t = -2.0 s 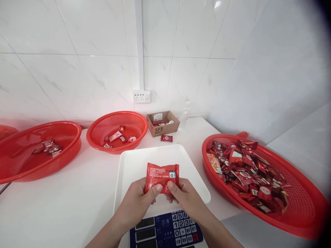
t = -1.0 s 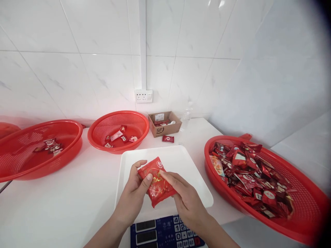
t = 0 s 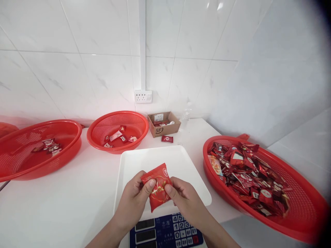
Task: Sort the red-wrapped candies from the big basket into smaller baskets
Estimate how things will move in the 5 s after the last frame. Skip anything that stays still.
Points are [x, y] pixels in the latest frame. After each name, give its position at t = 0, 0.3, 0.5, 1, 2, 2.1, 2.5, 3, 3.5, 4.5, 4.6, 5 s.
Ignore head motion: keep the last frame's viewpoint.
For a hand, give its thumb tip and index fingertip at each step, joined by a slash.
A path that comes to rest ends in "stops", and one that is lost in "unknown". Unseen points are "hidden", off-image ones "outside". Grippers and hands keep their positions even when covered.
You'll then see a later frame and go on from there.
red snack packet with gold lettering: [158, 186] [160, 183] [158, 183] [159, 181] [160, 184] [161, 184] [161, 188] [160, 190] [156, 181] [163, 188] [163, 188] [162, 192]
left hand: [155, 177]/[153, 188] [162, 186]/[167, 189] [160, 185]/[167, 190] [166, 192]/[172, 204] [166, 193]/[167, 211] [162, 190]/[163, 212] [163, 188]/[156, 206] [159, 182]/[166, 187] [157, 179]/[156, 182] [160, 182]/[159, 188] [163, 186]/[160, 187] [164, 186]/[158, 193]
right hand: [165, 183]/[167, 195] [166, 181]/[172, 194] [166, 185]/[164, 194] [166, 186]/[162, 202] [166, 191]/[164, 208] [166, 192]/[164, 209] [167, 182]/[168, 197] [164, 182]/[164, 192] [163, 182]/[160, 182] [167, 182]/[171, 191] stops

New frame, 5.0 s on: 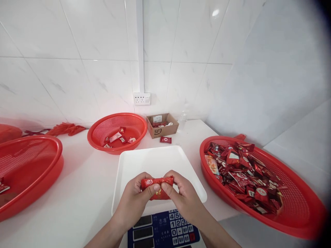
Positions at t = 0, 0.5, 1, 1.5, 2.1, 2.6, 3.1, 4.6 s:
red snack packet with gold lettering: [158, 187] [154, 186] [153, 186] [161, 184] [156, 178] [152, 178] [153, 176] [156, 183]
left hand: [160, 182]/[154, 189] [156, 180]/[151, 188] [155, 179]/[154, 184] [161, 187]/[158, 181] [153, 177]/[155, 177] [157, 181]/[153, 191] [161, 183]/[155, 198] [158, 184]/[155, 188]
right hand: [163, 180]/[166, 189] [158, 182]/[159, 187] [158, 183]/[156, 183] [165, 177]/[166, 182] [162, 181]/[155, 178] [160, 183]/[153, 185] [162, 180]/[158, 189] [159, 185]/[162, 187]

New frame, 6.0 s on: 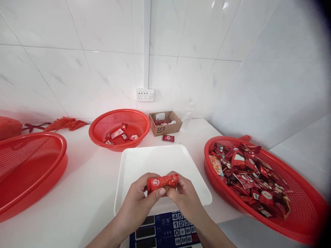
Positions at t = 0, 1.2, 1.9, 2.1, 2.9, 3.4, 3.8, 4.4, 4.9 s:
red snack packet with gold lettering: [162, 183] [161, 184] [158, 176] [159, 175] [159, 177] [162, 183] [162, 186] [163, 183] [162, 183]
left hand: [165, 187]/[164, 184] [156, 176]/[157, 183] [166, 210]/[166, 179] [166, 209]/[165, 179] [162, 195]/[166, 178] [162, 180]/[158, 179] [163, 180]/[155, 183] [162, 178]/[169, 182] [167, 184]/[166, 195]
right hand: [165, 186]/[166, 188] [171, 174]/[172, 180] [168, 188]/[161, 173] [167, 188]/[160, 174] [170, 178]/[160, 176] [168, 174]/[162, 171] [168, 174]/[169, 180] [166, 183]/[156, 181] [166, 183]/[154, 179]

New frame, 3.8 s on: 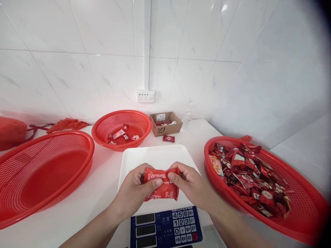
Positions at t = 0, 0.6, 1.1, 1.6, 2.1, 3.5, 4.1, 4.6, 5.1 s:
red snack packet with gold lettering: [161, 184] [162, 181] [162, 181] [162, 177] [163, 170] [166, 169] [160, 164] [154, 162] [156, 165]
left hand: [163, 177]/[155, 181] [162, 176]/[168, 180] [166, 181]/[166, 192] [167, 186]/[171, 186] [139, 168]/[152, 156] [162, 167]/[161, 164] [159, 160]/[156, 160] [155, 170]/[153, 151] [166, 175]/[168, 149]
right hand: [167, 172]/[168, 178] [165, 181]/[156, 179] [166, 180]/[154, 177] [163, 183]/[153, 182] [176, 166]/[164, 155] [169, 166]/[168, 158] [165, 158]/[167, 161] [158, 167]/[157, 150] [152, 179]/[145, 158]

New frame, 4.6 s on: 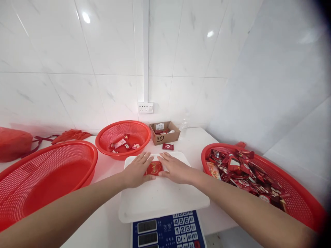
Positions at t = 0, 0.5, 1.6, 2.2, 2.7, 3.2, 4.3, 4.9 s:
red snack packet with gold lettering: [155, 168] [157, 171] hidden [155, 171] [157, 163] [158, 163] [158, 161] [159, 165]
left hand: [156, 176]/[154, 158] [166, 180]/[168, 156] [167, 182]/[171, 160] [157, 172]/[153, 164] [154, 162]/[153, 162] [155, 167]/[153, 168] [152, 166]/[153, 153] [159, 174]/[157, 165]
right hand: [158, 173]/[157, 157] [154, 185]/[146, 165] [153, 187]/[144, 168] [158, 175]/[156, 166] [163, 163]/[160, 160] [160, 167]/[163, 167] [161, 159]/[160, 155] [159, 176]/[165, 173]

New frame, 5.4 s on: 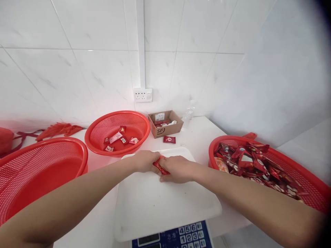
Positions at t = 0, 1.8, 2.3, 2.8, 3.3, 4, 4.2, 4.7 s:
red snack packet with gold lettering: [161, 166] [158, 170] stops
left hand: [162, 175]/[158, 163] [160, 197]/[163, 172] [156, 194]/[156, 172] [155, 191]/[154, 176] [153, 192]/[154, 169] [149, 190]/[150, 172] [151, 188]/[150, 174] [148, 193]/[151, 170]
right hand: [161, 182]/[165, 173] [169, 185]/[157, 175] [169, 184]/[157, 172] [164, 179]/[156, 179] [167, 181]/[157, 177] [168, 182]/[161, 176] [167, 181]/[163, 179] [172, 185]/[159, 171]

